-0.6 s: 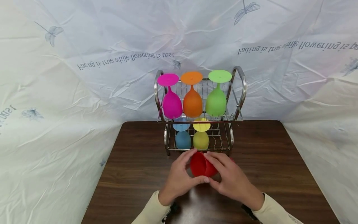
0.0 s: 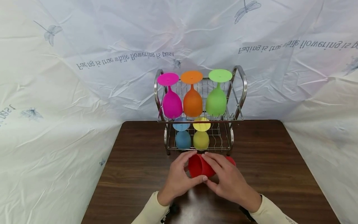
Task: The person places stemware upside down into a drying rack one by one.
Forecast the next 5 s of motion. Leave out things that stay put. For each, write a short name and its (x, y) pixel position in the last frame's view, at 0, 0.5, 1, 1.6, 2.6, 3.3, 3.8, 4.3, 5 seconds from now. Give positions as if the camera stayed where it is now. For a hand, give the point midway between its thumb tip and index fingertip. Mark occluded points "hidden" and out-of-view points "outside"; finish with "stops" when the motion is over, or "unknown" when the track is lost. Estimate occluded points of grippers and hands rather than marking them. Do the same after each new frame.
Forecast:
red plastic wine glass: (208, 166) (207, 162) (208, 156) (213, 158) (218, 155) (225, 145) (227, 141) (226, 139) (221, 137)
left hand: (204, 164) (198, 161) (192, 157) (195, 159) (189, 155) (167, 141) (164, 137) stops
right hand: (204, 171) (213, 168) (222, 164) (218, 161) (221, 156) (228, 146) (230, 141) (229, 139) (225, 138)

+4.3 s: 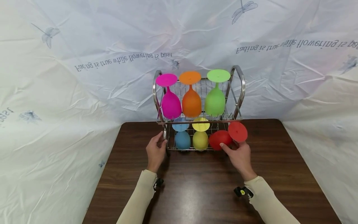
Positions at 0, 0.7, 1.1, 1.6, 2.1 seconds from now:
red plastic wine glass: (225, 139) (220, 136) (220, 137) (218, 137) hidden
right hand: (228, 139) (224, 138) (222, 138) (219, 139) unknown

